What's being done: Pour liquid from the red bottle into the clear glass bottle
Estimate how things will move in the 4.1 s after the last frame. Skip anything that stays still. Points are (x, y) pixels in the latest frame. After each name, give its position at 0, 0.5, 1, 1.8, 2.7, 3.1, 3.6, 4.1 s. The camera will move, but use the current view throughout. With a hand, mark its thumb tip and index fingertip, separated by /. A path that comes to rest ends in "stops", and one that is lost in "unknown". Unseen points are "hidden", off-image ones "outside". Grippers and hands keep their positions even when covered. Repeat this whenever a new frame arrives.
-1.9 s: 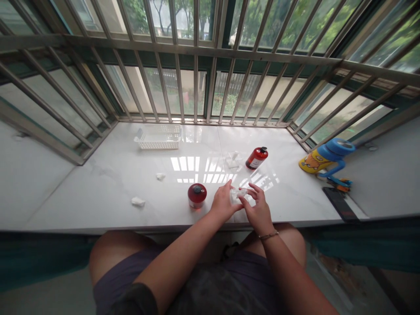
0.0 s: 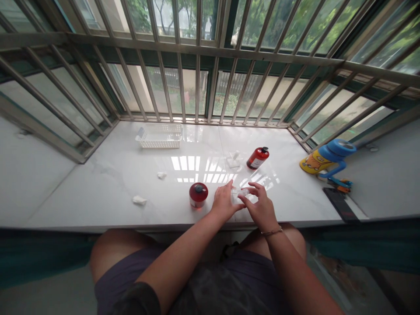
clear glass bottle with white pump: (239, 196) (239, 196) (238, 196) (238, 196) (239, 197) (240, 196) (241, 197) (252, 195)
left hand: (245, 206)/(233, 181) (245, 206)/(234, 181) (244, 206)/(234, 181) (245, 206)/(234, 182) (243, 207)/(235, 182) (243, 206)/(235, 183) (244, 207)/(234, 183) (230, 235)/(233, 217)
right hand: (240, 195)/(249, 185) (241, 196)/(250, 184) (240, 195)/(249, 186) (242, 198)/(244, 187) (240, 205)/(256, 187) (243, 200)/(253, 187) (241, 196)/(253, 197) (254, 192)/(264, 191)

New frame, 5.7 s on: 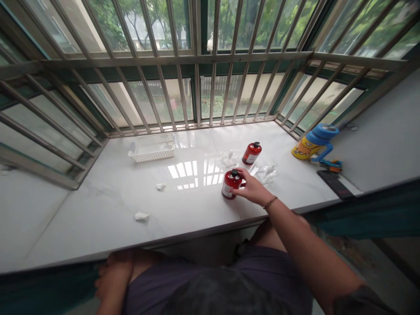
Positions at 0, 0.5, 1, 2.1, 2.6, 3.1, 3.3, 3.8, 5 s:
red bottle with white label: (231, 185) (243, 172) stops
red bottle with white label: (251, 153) (251, 153) (251, 153) (251, 153) (250, 154) (245, 153) (234, 152) (217, 182) (216, 186)
clear glass bottle with white pump: (228, 160) (228, 160) (228, 160) (190, 199) stops
left hand: (130, 247)/(113, 257) (132, 248)/(119, 248) (126, 245)/(112, 258) stops
right hand: (231, 191)/(232, 171) (247, 179)/(243, 161) (239, 152)/(235, 147) (184, 194)/(188, 186) (247, 145)/(253, 143) (247, 145)/(246, 139) (238, 144)/(235, 137) (222, 174)/(213, 169) (244, 203)/(244, 206)

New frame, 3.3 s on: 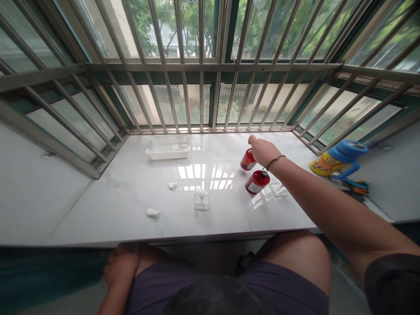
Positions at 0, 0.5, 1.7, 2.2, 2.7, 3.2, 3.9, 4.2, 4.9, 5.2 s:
red bottle with white label: (257, 182) (257, 182) (257, 182) (257, 182) (257, 182) (247, 163) (205, 159) (202, 160) stops
red bottle with white label: (249, 159) (229, 188) (227, 191) stops
clear glass bottle with white pump: (279, 189) (279, 189) (279, 189) (279, 189) (279, 189) (279, 189) (279, 189) (279, 189) (256, 169) (226, 165)
left hand: (136, 239)/(122, 249) (137, 239)/(121, 248) (138, 244)/(124, 249) (128, 254)/(110, 250) (128, 259)/(106, 253) unknown
right hand: (254, 152)/(251, 145) (237, 180)/(228, 174) (256, 213)/(255, 216) (276, 193)/(282, 181) (262, 188)/(272, 173) (250, 167)/(252, 153) (211, 162)/(207, 149) (231, 157)/(229, 151) (260, 176)/(261, 165) (234, 173)/(230, 161)

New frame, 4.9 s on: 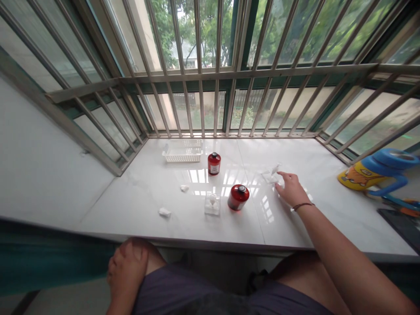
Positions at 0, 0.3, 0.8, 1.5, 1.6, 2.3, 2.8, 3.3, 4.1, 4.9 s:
red bottle with white label: (238, 198) (238, 198) (238, 198) (241, 210) (242, 212) (246, 214) stops
clear glass bottle with white pump: (272, 177) (240, 170) (235, 167) stops
black bottle cap: (241, 189) (241, 189) (241, 189) (246, 202) (248, 205) (248, 208) (247, 210) (246, 210) (247, 208) (254, 201)
left hand: (143, 247)/(130, 241) (143, 247)/(130, 241) (144, 245)/(130, 240) (185, 254)/(186, 247) (208, 257)/(210, 243) (249, 224)/(244, 197) (247, 222)/(244, 199) (252, 227)/(244, 198) (251, 222)/(244, 200) (253, 225)/(246, 198)
right hand: (276, 184)/(278, 173) (247, 180)/(244, 166) (246, 190)/(243, 182) (243, 204)/(248, 193) (242, 206)/(250, 197) (243, 210)/(255, 206) (245, 215)/(257, 197) (267, 210)/(270, 191) (247, 212)/(249, 197) (258, 206)/(256, 192)

